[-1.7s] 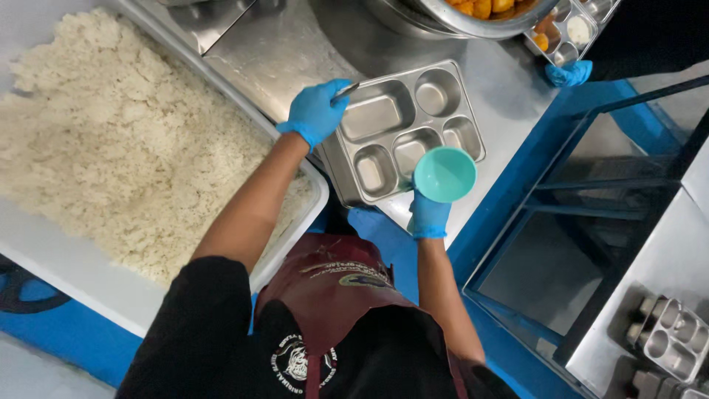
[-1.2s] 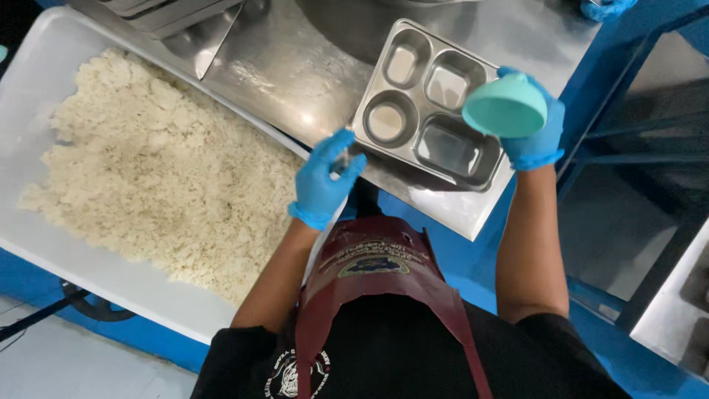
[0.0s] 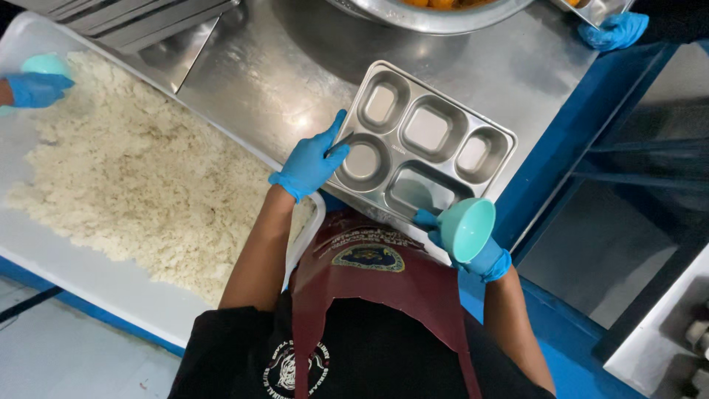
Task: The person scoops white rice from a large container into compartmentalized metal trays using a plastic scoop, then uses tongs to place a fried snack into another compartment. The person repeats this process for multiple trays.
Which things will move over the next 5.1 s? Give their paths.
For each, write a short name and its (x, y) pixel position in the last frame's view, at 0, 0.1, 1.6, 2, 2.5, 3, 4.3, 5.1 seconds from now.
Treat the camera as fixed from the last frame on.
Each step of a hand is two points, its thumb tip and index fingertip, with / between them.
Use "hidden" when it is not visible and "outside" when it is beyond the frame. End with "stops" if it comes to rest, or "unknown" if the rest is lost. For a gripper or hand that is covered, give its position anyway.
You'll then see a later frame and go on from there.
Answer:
teal plastic scoop: (468, 229) (483, 227) (454, 237) (479, 220) (333, 224) (289, 236) (317, 230) (472, 206)
metal fork: (338, 145) (339, 145) outside (390, 153) (286, 270) (320, 385) (198, 295) (327, 147)
stack of metal compartment trays: (419, 164) (423, 160) (395, 160) (413, 153) (408, 154) stops
metal compartment tray: (421, 154) (424, 150) (401, 154) (417, 146) (420, 153) stops
left hand: (347, 146)/(343, 107) (342, 145)/(339, 115) outside (371, 173)/(383, 158) (287, 275)/(288, 265) (319, 387)/(317, 381) (195, 286)/(210, 286) (331, 146)/(318, 149)
right hand: (438, 235)/(427, 214) (446, 232)/(434, 213) (452, 236)/(444, 217) (472, 218)/(463, 211) (337, 221)/(336, 209) (277, 232)/(281, 216) (311, 213)/(304, 216) (450, 209)/(471, 193)

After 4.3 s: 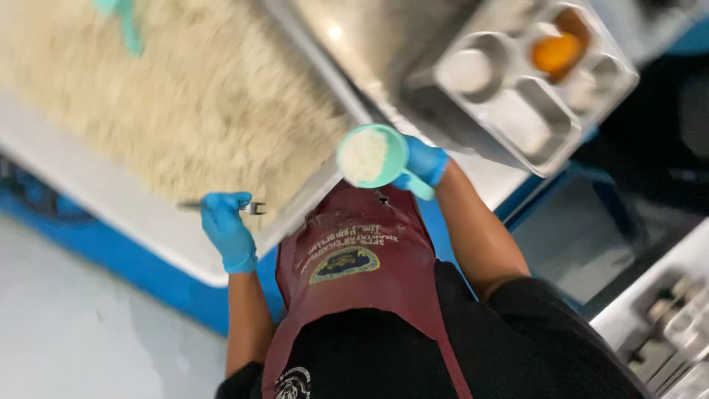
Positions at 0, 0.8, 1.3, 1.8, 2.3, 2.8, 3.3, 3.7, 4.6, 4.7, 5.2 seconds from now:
teal plastic scoop: (374, 156) (543, 160) (605, 162) (661, 141) (584, 116) (564, 137) (575, 159) (633, 184) (300, 174) (311, 184) (298, 192)
metal fork: (222, 206) (427, 53) (501, 34) outside outside outside outside (481, 75) (316, 319) (312, 313) (307, 309)
metal compartment tray: (537, 80) (537, 80) (606, 65) (628, 68) (594, 51) (612, 13) stops
round orange fried snack: (555, 53) (555, 53) (630, 35) (647, 43) (607, 30) outside stops
round orange fried snack: hidden hidden hidden hidden hidden hidden outside (544, 43) hidden hidden hidden
left hand: (220, 194)/(236, 199) (434, 54)/(415, 54) (518, 39)/(488, 44) outside outside outside outside (468, 97)/(483, 89) (318, 309)/(317, 308) (314, 307)/(314, 305) (310, 300)/(307, 298)
right hand: (375, 134)/(360, 139) (521, 159)/(543, 147) (591, 164)/(602, 151) (620, 153)/(625, 148) (570, 123)/(569, 122) (550, 148)/(554, 140) (562, 157)/(559, 150) (619, 188)/(621, 172) (288, 169)/(292, 155) (296, 175)/(302, 162) (282, 184)/(291, 175)

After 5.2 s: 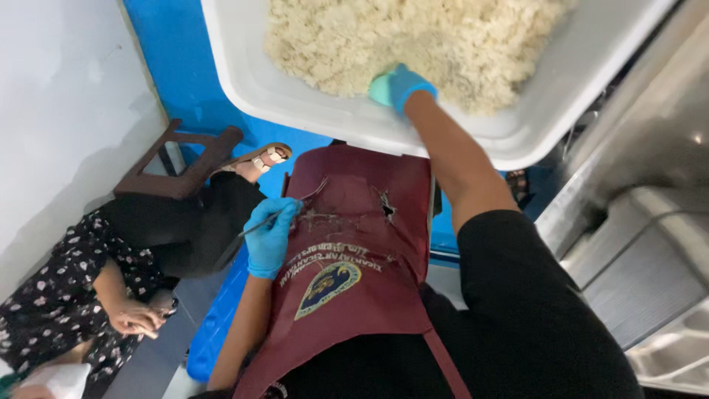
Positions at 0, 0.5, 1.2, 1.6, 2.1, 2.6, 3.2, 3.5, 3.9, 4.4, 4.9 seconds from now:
teal plastic scoop: (382, 90) (480, 135) (684, 379) (582, 329) (602, 391) (580, 336) (579, 332) (549, 311) (538, 307) (510, 309) (622, 328)
metal fork: (281, 213) (272, 83) outside outside hidden hidden outside hidden hidden outside outside
stack of metal compartment trays: (648, 277) (648, 277) (648, 277) (648, 277) (654, 253) (630, 229) (701, 316) stops
metal compartment tray: (676, 355) (676, 355) (676, 355) outside (696, 357) (671, 315) outside stops
metal compartment tray: hidden hidden hidden hidden outside (681, 284) outside stops
round orange fried snack: hidden outside outside outside outside (693, 311) outside stops
left hand: (292, 208)/(291, 203) (311, 80)/(325, 81) outside outside outside (666, 189)/outside outside unknown
right hand: (382, 66)/(396, 64) (514, 128)/(485, 128) (654, 371)/(672, 375) (580, 326)/(604, 331) (589, 358)/(592, 351) (571, 308)/(578, 304) (588, 324)/(594, 326) (553, 303)/(566, 304) (543, 301)/(550, 300) (520, 298)/(526, 297) (615, 324)/(654, 347)

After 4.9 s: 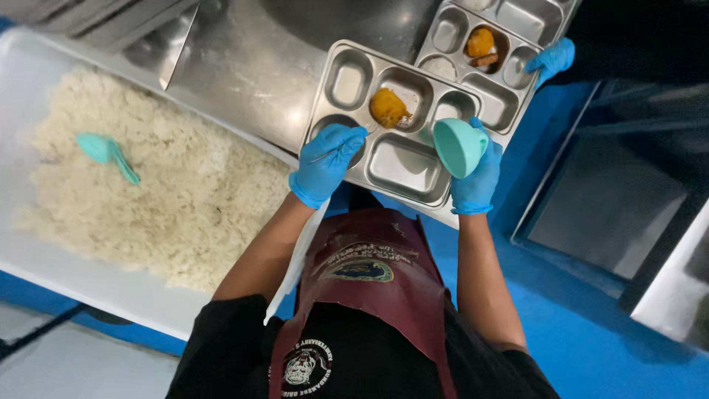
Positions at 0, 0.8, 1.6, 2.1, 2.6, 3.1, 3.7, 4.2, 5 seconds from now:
teal plastic scoop: (459, 147) (286, 229) (298, 228) (456, 169) (343, 142) (515, 217) (595, 185) (532, 171) (517, 173)
metal fork: (336, 150) (312, 336) (271, 373) (290, 165) (301, 147) (314, 126) (411, 110) (411, 146) outside
stack of metal compartment trays: (393, 131) (393, 131) (393, 131) (393, 131) (393, 131) (393, 131) (374, 149) (369, 169) (383, 156)
metal compartment tray: (393, 124) (393, 124) (393, 124) (393, 124) (393, 124) (422, 144) (512, 122) (461, 130) (467, 95)
round orange fried snack: (387, 107) (388, 112) (388, 112) (388, 112) (388, 112) (423, 119) (523, 97) (468, 104) (478, 74)
left hand: (357, 141)/(359, 131) (307, 335)/(318, 324) (262, 359)/(275, 350) (296, 169)/(288, 157) (299, 136)/(293, 146) (343, 135)/(343, 126) (420, 116)/(412, 103) (419, 150)/(412, 136) outside
right hand: (456, 151)/(478, 125) (283, 225)/(282, 212) (297, 223)/(305, 223) (466, 170)/(454, 174) (380, 137)/(383, 126) (464, 211)/(489, 190) (540, 187)/(546, 176) (492, 181)/(503, 169) (506, 169)/(506, 165)

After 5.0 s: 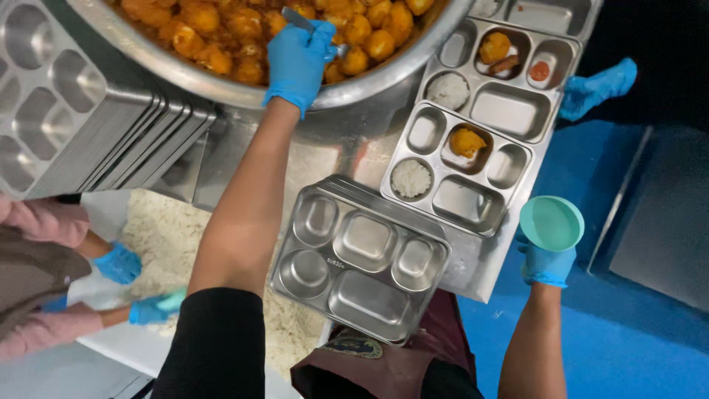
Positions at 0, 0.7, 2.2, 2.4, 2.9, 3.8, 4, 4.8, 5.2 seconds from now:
teal plastic scoop: (551, 224) (523, 265) (506, 193) (510, 190) (558, 72) outside outside outside outside
metal fork: (314, 31) (352, 260) (286, 257) (284, 264) (267, 262) (256, 294) (254, 286) (279, 225) (287, 225)
round orange fried snack: (353, 61) (381, 223) (353, 235) stops
left hand: (331, 24)/(330, 27) (343, 273)/(358, 262) (295, 257)/(281, 239) (294, 261)/(280, 243) (281, 257)/(271, 243) (268, 283)/(251, 268) (267, 274)/(251, 265) (287, 221)/(273, 213) (290, 228)/(277, 216)
right hand: (536, 222)/(537, 214) (494, 246)/(503, 224) (498, 203)/(508, 191) (509, 203)/(522, 191) (513, 67)/(505, 47) outside outside outside outside

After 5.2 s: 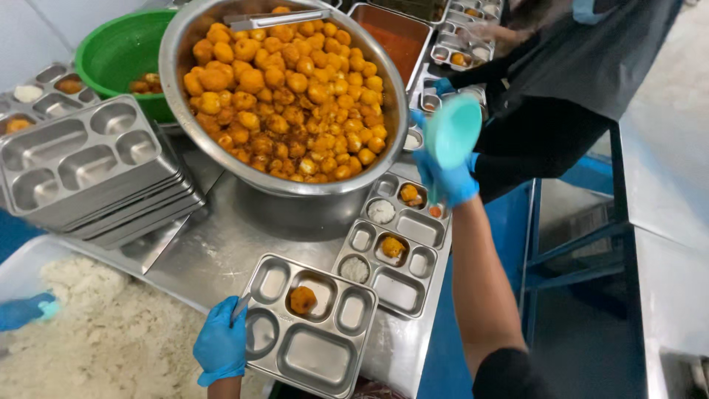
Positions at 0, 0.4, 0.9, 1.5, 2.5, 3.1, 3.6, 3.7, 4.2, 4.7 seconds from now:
teal plastic scoop: (454, 132) (427, 335) (422, 324) (419, 348) (415, 306) (405, 306) (384, 288) (381, 291) (384, 274) (433, 143)
metal fork: (239, 308) (243, 312) (240, 310) (225, 321) (198, 356) (246, 352) (230, 348) (231, 336) (238, 318) (234, 323)
stack of metal compartment trays: (305, 326) (305, 326) (305, 326) (305, 326) (294, 331) (328, 318) (315, 324) (313, 327) (310, 335) (305, 341)
round orange fried snack: (301, 299) (301, 299) (301, 299) (301, 299) (296, 306) (322, 295) (311, 299) (309, 303) (306, 310) (300, 317)
left hand: (242, 310)/(232, 298) (245, 312)/(236, 301) (245, 306)/(238, 299) (234, 315)/(228, 308) (211, 345)/(203, 339) (253, 343)/(246, 328) (251, 325)/(247, 312) (249, 316)/(244, 304) (248, 312)/(240, 301) (245, 320)/(236, 308)
right hand: (428, 143)/(430, 143) (399, 332)/(391, 322) (393, 317)/(396, 296) (397, 341)/(400, 330) (391, 294)/(385, 290) (391, 304)/(397, 282) (378, 291)/(378, 283) (375, 293)/(376, 284) (371, 275)/(368, 261) (406, 146)/(403, 148)

